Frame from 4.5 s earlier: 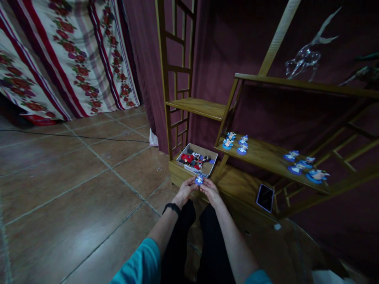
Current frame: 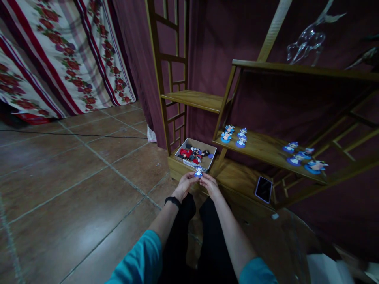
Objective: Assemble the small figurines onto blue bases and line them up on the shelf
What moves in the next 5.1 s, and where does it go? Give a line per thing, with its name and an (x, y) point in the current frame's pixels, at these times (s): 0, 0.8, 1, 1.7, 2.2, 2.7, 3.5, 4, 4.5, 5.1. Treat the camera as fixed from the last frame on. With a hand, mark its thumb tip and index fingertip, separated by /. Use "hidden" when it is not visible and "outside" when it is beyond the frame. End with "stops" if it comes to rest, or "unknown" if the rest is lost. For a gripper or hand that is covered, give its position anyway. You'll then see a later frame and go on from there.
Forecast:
left hand: (199, 179)/(198, 174) (197, 176)/(198, 171) (198, 174)/(198, 170) (199, 170)/(200, 167) (195, 171)/(197, 166) (193, 174)/(195, 168) (194, 177)/(195, 172) (194, 173)/(194, 170) stops

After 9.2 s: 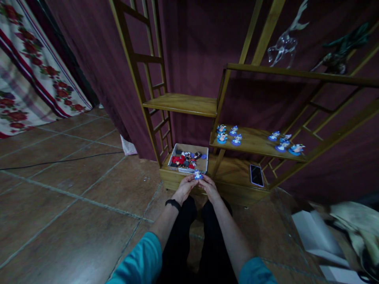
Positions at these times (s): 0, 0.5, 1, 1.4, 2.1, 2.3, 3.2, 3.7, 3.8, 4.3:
left hand: (199, 182)/(199, 176) (198, 179)/(199, 177) (196, 177)/(199, 178) stops

